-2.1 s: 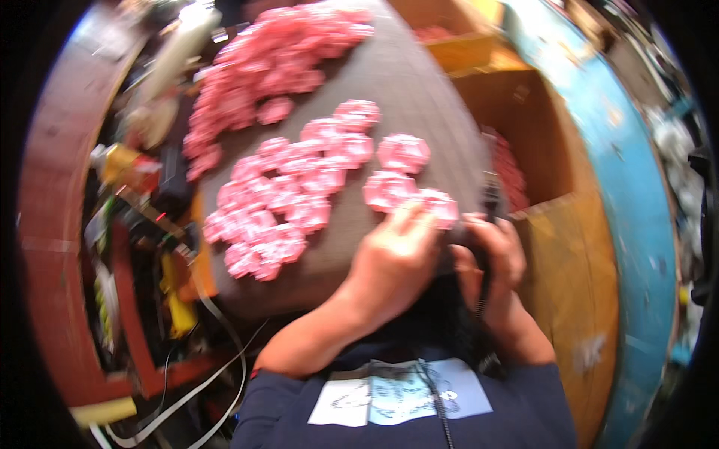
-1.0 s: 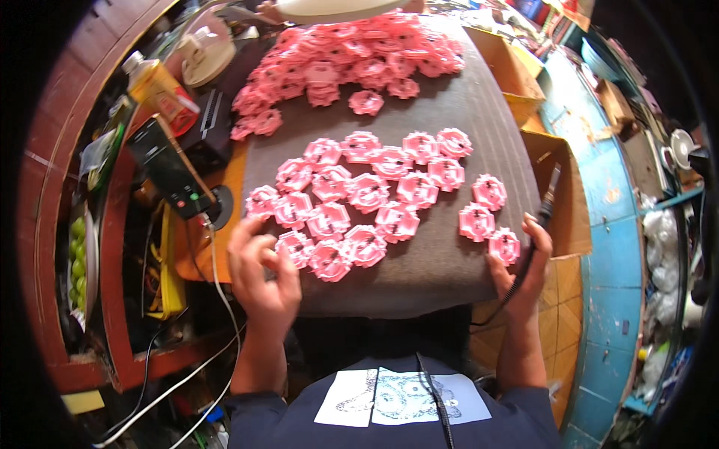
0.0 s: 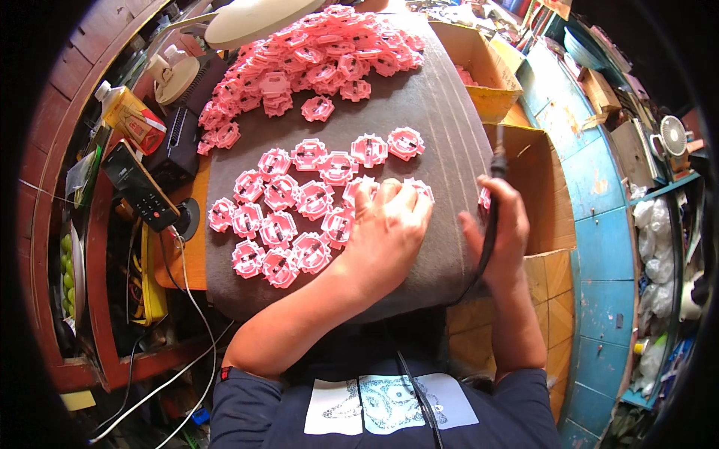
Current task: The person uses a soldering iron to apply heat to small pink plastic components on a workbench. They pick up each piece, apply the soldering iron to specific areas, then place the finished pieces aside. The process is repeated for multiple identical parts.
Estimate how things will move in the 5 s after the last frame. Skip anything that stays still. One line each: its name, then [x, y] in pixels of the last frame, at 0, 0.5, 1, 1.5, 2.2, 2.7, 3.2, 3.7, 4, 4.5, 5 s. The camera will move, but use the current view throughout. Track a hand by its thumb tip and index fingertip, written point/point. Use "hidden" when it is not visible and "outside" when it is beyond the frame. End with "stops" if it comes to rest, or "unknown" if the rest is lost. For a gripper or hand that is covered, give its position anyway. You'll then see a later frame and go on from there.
black soldering iron: [498, 168] [457, 213] [452, 215] [472, 217] [480, 220] [465, 217] [459, 215] [455, 231] [451, 230] [473, 259] [462, 300]
pink plastic component: [416, 194] [424, 227] [421, 232] [431, 235] [431, 235] [426, 237] [425, 238] stops
left hand: [406, 222]/[418, 205] [416, 252]/[431, 233] [408, 269]/[428, 243] [194, 229]/[167, 209] [199, 231]/[173, 210] [420, 270]/[429, 245] [425, 262]/[428, 250] [424, 258]/[430, 247] [422, 258]/[428, 246] [418, 259]/[422, 251] [415, 259]/[422, 251]
right hand: [465, 215]/[485, 180] [433, 250]/[441, 234] [437, 257]/[444, 238] [452, 251]/[461, 236] [455, 254]/[468, 239] [439, 257]/[454, 240] [435, 258]/[449, 238] [430, 267]/[441, 256] [431, 264]/[440, 252] [464, 307]/[484, 267] [462, 331]/[469, 308]

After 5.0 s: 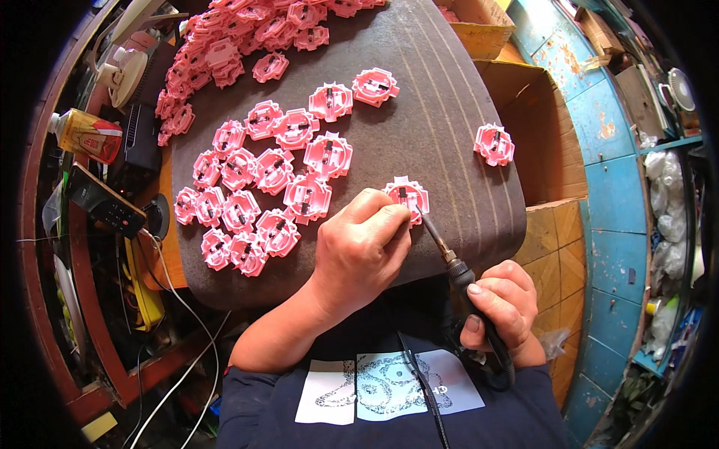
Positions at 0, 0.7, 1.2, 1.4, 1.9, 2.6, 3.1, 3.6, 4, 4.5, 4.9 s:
black soldering iron: [461, 274] [456, 275] [456, 275] [466, 272] [477, 192] [444, 149] [436, 148] [457, 147] [461, 147] [457, 145] [548, 110]
pink plastic component: [406, 200] [406, 200] [406, 199] [405, 199] [405, 201] [405, 200] [399, 198] [414, 198] [418, 197] [412, 197] [487, 119]
left hand: [402, 224]/[407, 215] [403, 224]/[408, 214] [403, 224]/[408, 214] [402, 224]/[409, 215] [401, 226]/[407, 215] [403, 226]/[409, 213] [405, 224]/[409, 211] [387, 243]/[368, 209] [158, 228]/[132, 224] [187, 236]/[162, 221] [334, 209]/[326, 173]
right hand: [462, 310]/[469, 286] [461, 310]/[467, 288] [463, 310]/[470, 286] [468, 308]/[479, 282] [445, 245]/[453, 226] [413, 230]/[421, 180] [414, 223]/[418, 181] [423, 221]/[436, 179] [433, 218]/[443, 177] [424, 217]/[438, 176] [495, 156]/[514, 120]

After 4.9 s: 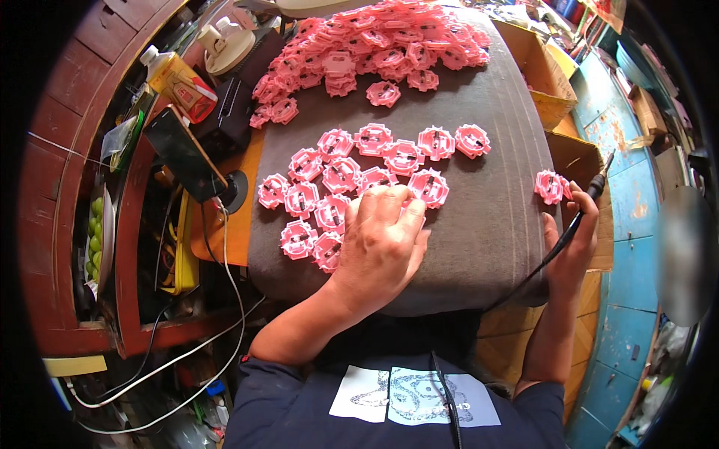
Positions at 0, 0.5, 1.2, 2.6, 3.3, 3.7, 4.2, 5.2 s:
black soldering iron: [595, 187] [533, 215] [525, 214] [536, 255] [506, 304] [505, 304] [535, 281] [492, 116]
pink plastic component: [427, 189] [471, 223] [478, 235] stops
pink plastic component: [472, 140] [472, 140] [472, 140] [472, 140] [472, 140] [472, 140] [472, 140] [491, 161]
left hand: [417, 233]/[423, 200] [460, 254]/[473, 222] [475, 265]/[491, 245] [470, 257]/[477, 247] stops
right hand: [548, 217]/[569, 191] [487, 264]/[509, 238] [489, 263]/[502, 243] [494, 314]/[523, 274] [502, 330]/[512, 319] [501, 329]/[513, 317] [520, 319]/[540, 300] [498, 171]/[486, 142]

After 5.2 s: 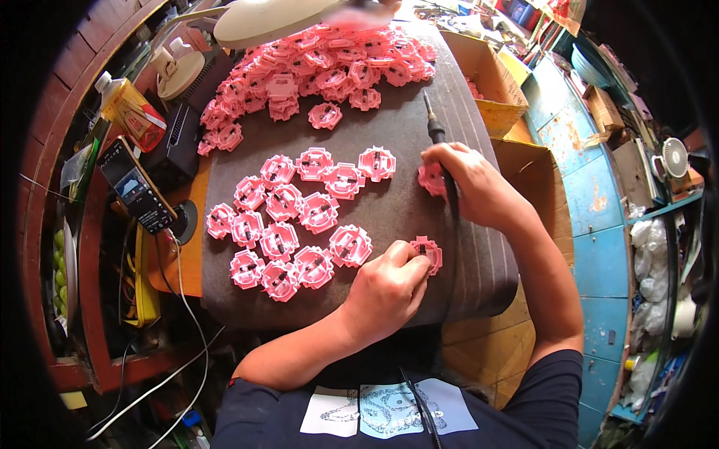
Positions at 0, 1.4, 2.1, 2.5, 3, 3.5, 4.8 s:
black soldering iron: [436, 131] [498, 161] [514, 244] [496, 244] [503, 237] [503, 235] [510, 277]
pink plastic component: [424, 255] [423, 255] [434, 211] stops
pink plastic component: [435, 177] [463, 209] [460, 268] [447, 264] [449, 259] stops
left hand: [422, 276]/[427, 266] [425, 273]/[427, 262] [433, 237]/[437, 220] [438, 286]/[448, 273] [442, 284]/[450, 267] [442, 275]/[451, 264] [436, 277]/[446, 267]
right hand: [444, 186]/[430, 159] [477, 214]/[479, 196] [465, 277]/[482, 267] [453, 283]/[468, 274] [456, 275]/[471, 263] [454, 275]/[472, 258] [492, 333]/[515, 295]

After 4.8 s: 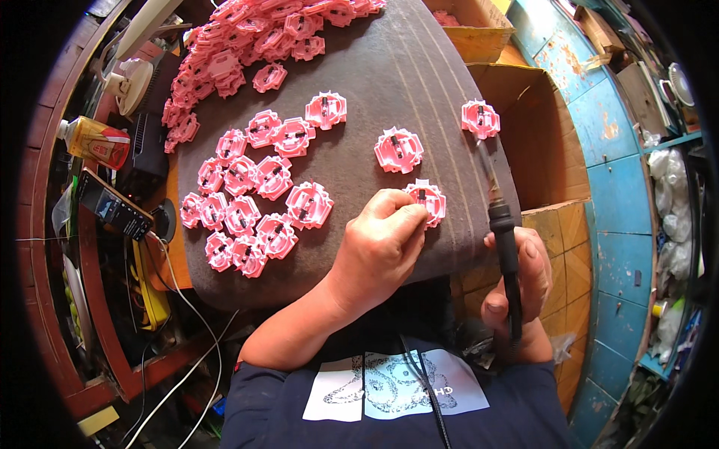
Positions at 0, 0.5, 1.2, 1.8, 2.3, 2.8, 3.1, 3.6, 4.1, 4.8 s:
black soldering iron: [501, 220] [471, 276] [468, 278] [507, 208] [464, 162] [462, 162] [461, 162] [465, 157] [450, 174] [417, 188]
pink plastic component: [309, 204] [309, 204] [309, 204] [309, 204] [309, 204] [309, 204] [309, 204] [309, 204] [339, 203] [377, 222]
pink plastic component: [424, 203] [422, 203] [421, 203] [421, 203] [421, 203] [421, 203] [421, 203] [423, 202] [463, 154] [463, 154]
left hand: [418, 227]/[425, 214] [418, 226]/[424, 213] [417, 227]/[424, 215] [417, 226]/[424, 215] [421, 226]/[427, 212] [419, 227]/[427, 212] [422, 226]/[426, 212] [413, 231]/[412, 210] [350, 234]/[357, 211] [381, 255]/[386, 233]
right hand: [486, 293]/[509, 244] [474, 304]/[476, 294] [472, 303]/[474, 295] [471, 258]/[483, 238] [428, 233]/[438, 191] [427, 230]/[437, 193] [428, 230]/[436, 191] [430, 224]/[441, 186] [418, 235]/[427, 212] [400, 250]/[393, 227]

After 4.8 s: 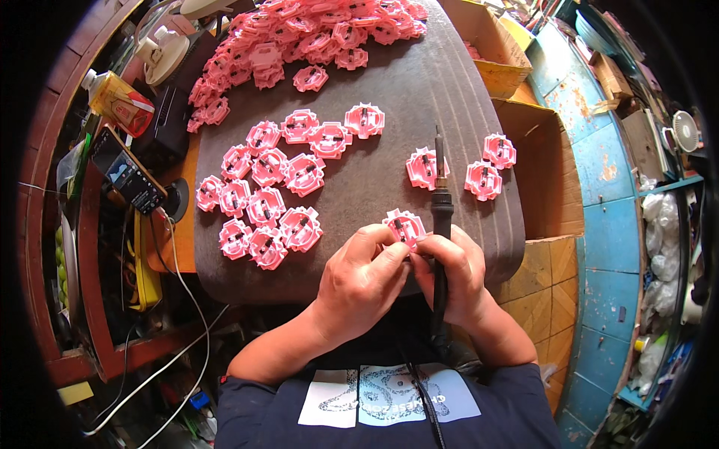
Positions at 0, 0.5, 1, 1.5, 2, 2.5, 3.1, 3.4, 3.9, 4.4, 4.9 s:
black soldering iron: [442, 204] [447, 200] [447, 221] [462, 228] [456, 278] [450, 284] [449, 286] [460, 282] [462, 202] [434, 173] [437, 175]
left hand: [397, 263]/[407, 242] [403, 255]/[412, 239] [405, 247]/[411, 234] [401, 245]/[403, 237] [397, 244]/[401, 234] [397, 242]/[399, 234] [398, 240]/[399, 234] [397, 240]/[398, 234] [401, 240]/[400, 233] stops
right hand: [416, 260]/[419, 236] [421, 250]/[426, 234] [411, 268]/[420, 253] [427, 281]/[440, 258] [454, 319]/[465, 290] [454, 316]/[459, 296] [455, 315]/[459, 297] [461, 316]/[471, 293] [432, 256]/[435, 230] [408, 244]/[411, 200] [407, 246]/[412, 201]

